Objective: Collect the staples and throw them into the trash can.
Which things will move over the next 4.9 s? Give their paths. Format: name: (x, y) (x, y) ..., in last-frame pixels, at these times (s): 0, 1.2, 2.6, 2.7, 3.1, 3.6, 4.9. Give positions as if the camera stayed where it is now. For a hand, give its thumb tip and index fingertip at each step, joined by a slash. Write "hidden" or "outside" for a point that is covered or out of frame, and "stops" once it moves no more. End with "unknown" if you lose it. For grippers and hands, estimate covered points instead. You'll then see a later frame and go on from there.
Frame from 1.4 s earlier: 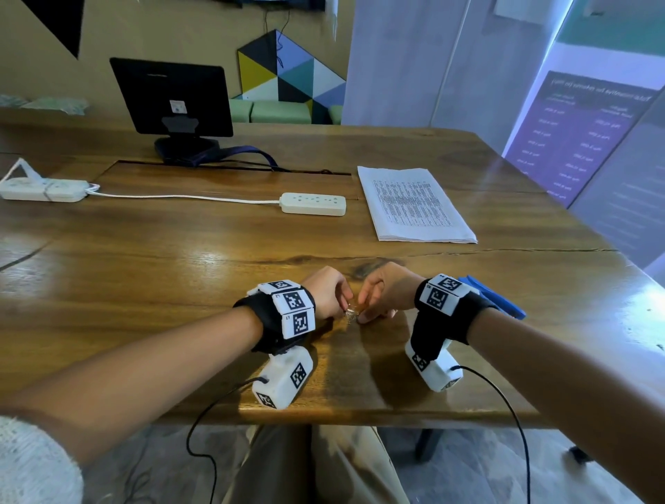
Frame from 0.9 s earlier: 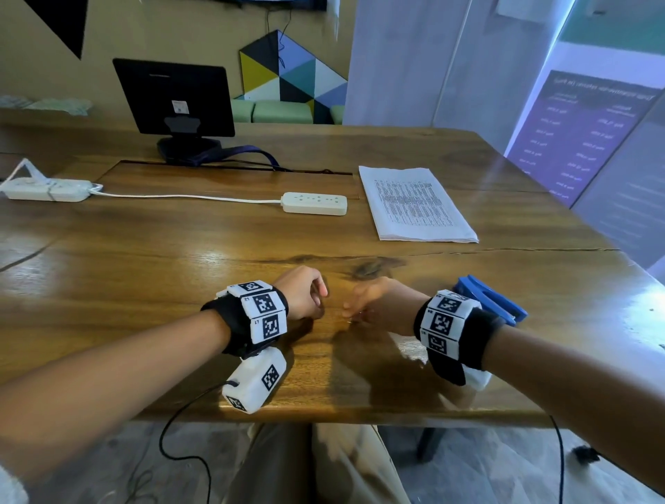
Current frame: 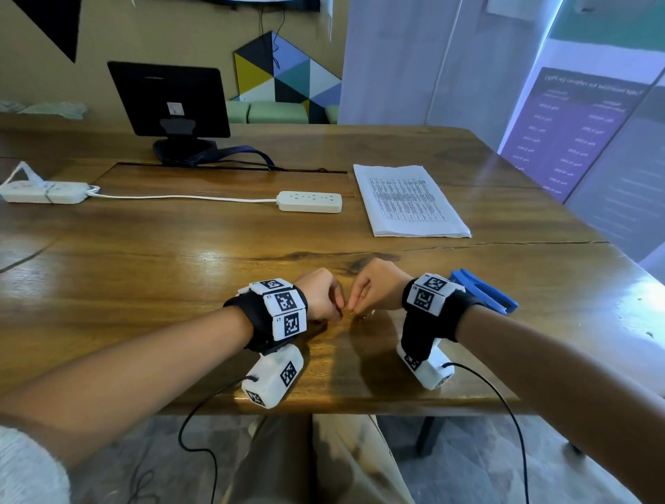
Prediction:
left hand: (343, 318)/(344, 308) (339, 297)/(349, 305) (352, 317)/(351, 283) (357, 313)/(357, 280) (363, 322)/(358, 303) (357, 306)/(356, 302) (356, 298)/(359, 300)
right hand: (352, 312)/(350, 310) (359, 316)/(359, 311) (364, 313)/(370, 290) (359, 313)/(364, 288) (369, 310)/(374, 285) stops

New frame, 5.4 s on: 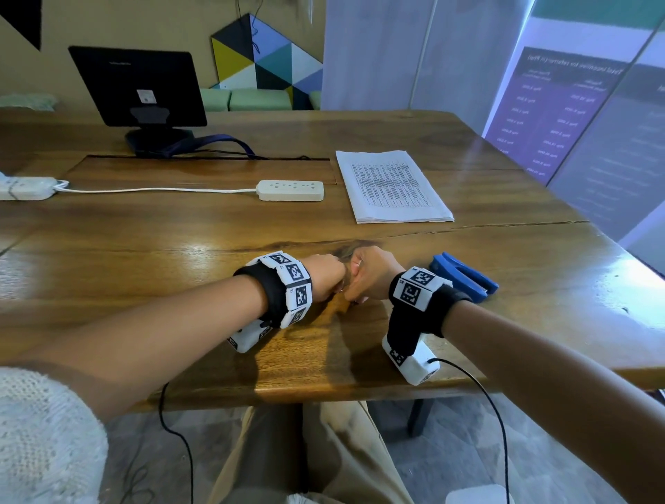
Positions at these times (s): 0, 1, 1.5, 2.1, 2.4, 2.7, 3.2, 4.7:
left hand: (336, 285)/(339, 288) (533, 390)/(537, 398) outside outside outside outside outside (464, 346)/(470, 338)
right hand: (349, 296)/(352, 274) (552, 413)/(582, 398) outside outside outside outside outside (499, 339)/(492, 332)

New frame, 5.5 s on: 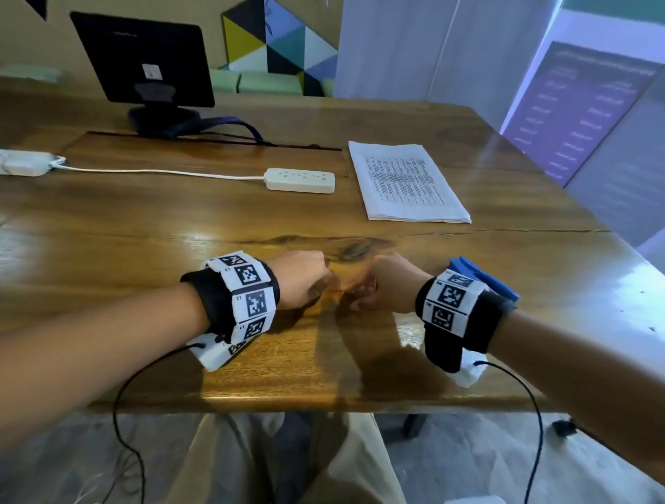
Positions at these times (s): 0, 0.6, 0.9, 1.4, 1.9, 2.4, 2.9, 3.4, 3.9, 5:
left hand: (322, 284)/(339, 283) (344, 291)/(335, 288) (346, 287)/(339, 282) (338, 281)/(333, 279) (335, 285)/(329, 284) (333, 284)/(326, 282) (341, 294)/(334, 286) (346, 294)/(338, 290) (349, 296)/(346, 293) (347, 297)/(344, 301)
right hand: (348, 307)/(344, 289) (351, 297)/(348, 291) (347, 296)/(345, 288) (344, 296)/(333, 288) (344, 297)/(340, 291) (348, 286)/(348, 287) (351, 300)/(350, 289) (351, 299)/(355, 298) (364, 285)/(368, 293) (355, 300)/(357, 295)

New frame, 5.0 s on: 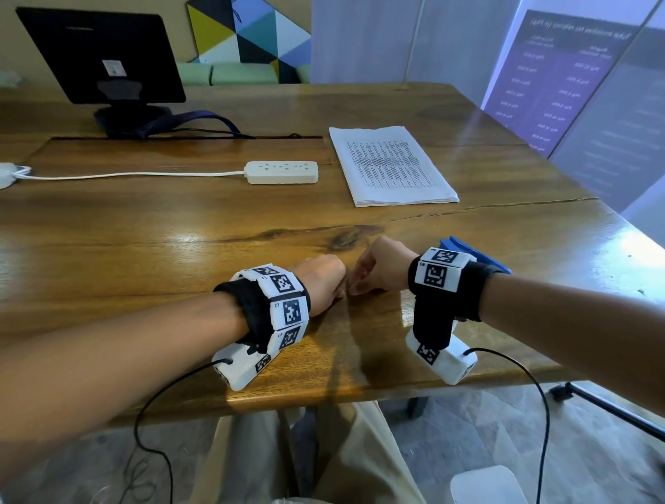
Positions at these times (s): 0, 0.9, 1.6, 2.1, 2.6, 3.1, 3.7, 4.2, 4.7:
left hand: (340, 287)/(337, 292) (347, 279)/(345, 283) (349, 287)/(354, 289) (360, 273)/(356, 286) (347, 281)/(343, 284) (347, 289)/(348, 286) (339, 285)/(344, 283) (355, 283)/(350, 285) (350, 285)/(350, 282)
right hand: (348, 290)/(350, 285) (367, 283)/(370, 286) (356, 274)/(356, 268) (356, 274)/(356, 273) (368, 271)/(361, 282) (360, 273)/(361, 272) (363, 285)/(367, 296) (379, 278)/(373, 283) (388, 286)/(378, 293)

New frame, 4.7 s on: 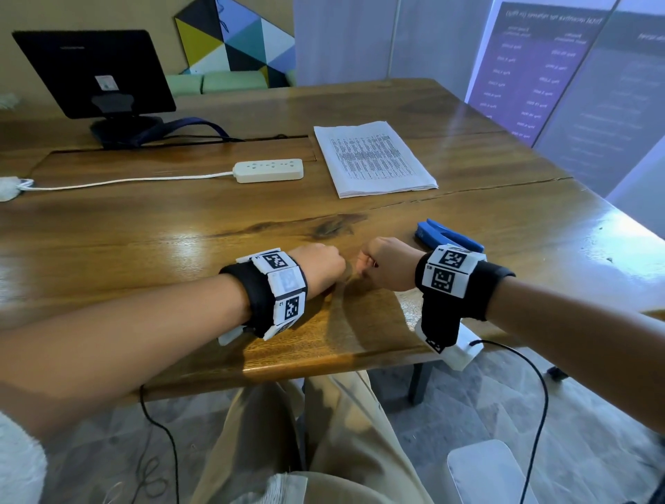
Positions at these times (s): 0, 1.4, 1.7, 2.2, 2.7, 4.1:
left hand: (332, 268)/(334, 266) (321, 267)/(321, 272) (326, 273)/(321, 274) (372, 254)/(368, 264) (550, 403)/(539, 409) (552, 482)/(531, 482)
right hand: (367, 265)/(359, 274) (379, 282)/(380, 286) (374, 276)/(374, 283) (429, 300)/(433, 306) (563, 448)/(562, 455) outside

